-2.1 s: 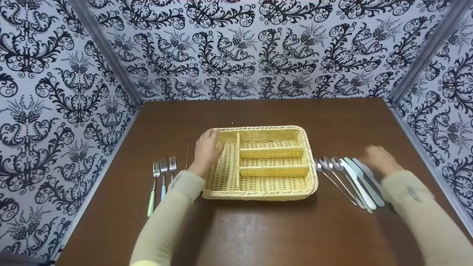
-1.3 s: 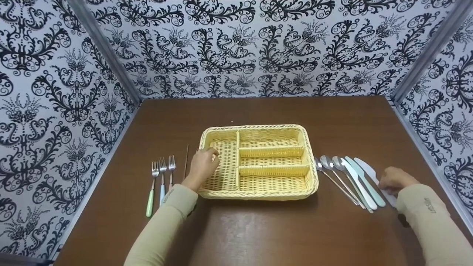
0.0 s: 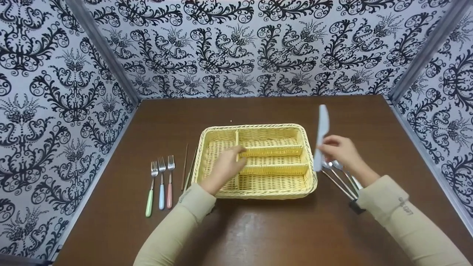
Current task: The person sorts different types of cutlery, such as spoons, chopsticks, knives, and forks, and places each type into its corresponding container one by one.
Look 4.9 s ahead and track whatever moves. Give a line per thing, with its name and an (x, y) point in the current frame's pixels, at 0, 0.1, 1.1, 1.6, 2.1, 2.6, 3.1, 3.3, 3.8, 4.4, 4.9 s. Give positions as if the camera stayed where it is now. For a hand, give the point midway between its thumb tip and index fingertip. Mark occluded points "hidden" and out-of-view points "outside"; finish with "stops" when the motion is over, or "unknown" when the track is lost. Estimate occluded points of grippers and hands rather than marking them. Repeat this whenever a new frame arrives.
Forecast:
gray-blue plastic knife: (321, 138) (307, 142) (282, 148) (280, 148) (260, 144) (227, 140) (227, 157) (228, 158) (227, 161) stops
left hand: (248, 156) (262, 158) (281, 171) (279, 171) (261, 163) (230, 156) (225, 170) (226, 172) (223, 171) (224, 173) (223, 158)
right hand: (321, 149) (306, 153) (280, 160) (280, 159) (288, 156) (297, 154) (302, 154) (303, 155) (306, 155) (307, 154) (324, 148)

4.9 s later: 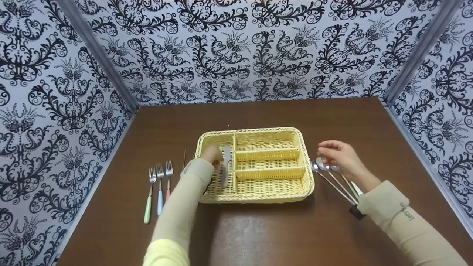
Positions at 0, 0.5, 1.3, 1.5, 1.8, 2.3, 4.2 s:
mint green plastic knife: (356, 179) (356, 179) (356, 179) (362, 181) (361, 181) (355, 165) (248, 130)
left hand: (222, 163) (222, 158) (226, 160) (226, 158) (225, 159) (234, 157) (252, 147)
right hand: (320, 151) (358, 171) (365, 188) (366, 189) (367, 188) (357, 173) (301, 149)

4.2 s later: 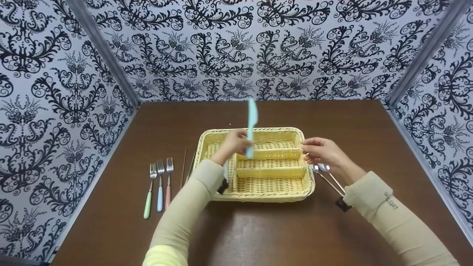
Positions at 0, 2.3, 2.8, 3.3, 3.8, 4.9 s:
mint green plastic knife: (251, 129) hidden hidden (218, 165) stops
right hand: (303, 149) (321, 151) (345, 162) (360, 188) stops

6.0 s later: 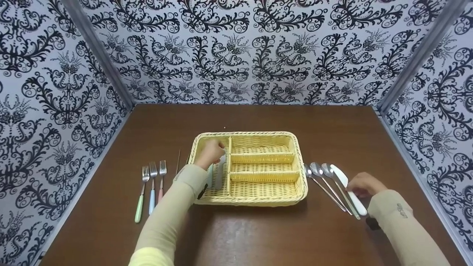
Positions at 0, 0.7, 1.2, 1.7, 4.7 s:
white plastic knife: (349, 190) (328, 150) (295, 148) (287, 148) hidden
left hand: (224, 152) (261, 152) (293, 164) (291, 166) unknown
right hand: (350, 193) (327, 154) (294, 154) (287, 154) (327, 157)

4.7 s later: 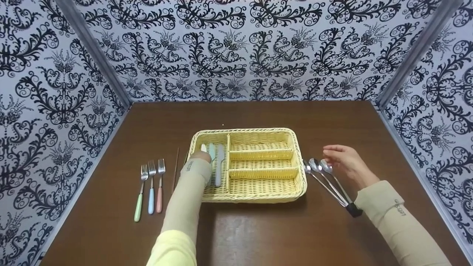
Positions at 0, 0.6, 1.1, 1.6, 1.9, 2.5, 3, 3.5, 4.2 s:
white plastic knife: hidden (206, 148) hidden hidden hidden (202, 165) stops
metal spoon: (338, 183) (338, 183) (338, 183) (339, 183) (339, 183) (334, 172) (294, 166) (275, 169) (284, 163)
right hand: (325, 153) (329, 154) (335, 167) (338, 185) (337, 185) (328, 171) (289, 167) (273, 174) (280, 162)

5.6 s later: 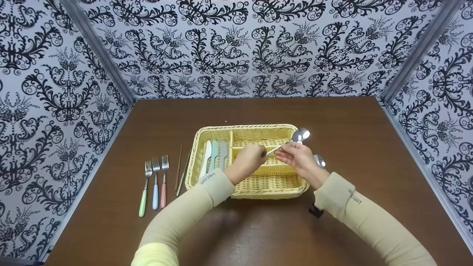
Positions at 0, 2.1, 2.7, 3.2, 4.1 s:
metal spoon: (279, 147) (273, 182) (268, 182) stops
metal spoon: (332, 179) (332, 179) (332, 179) (332, 180) (324, 145)
left hand: (265, 160) (259, 178) (253, 174) (253, 169) (272, 161)

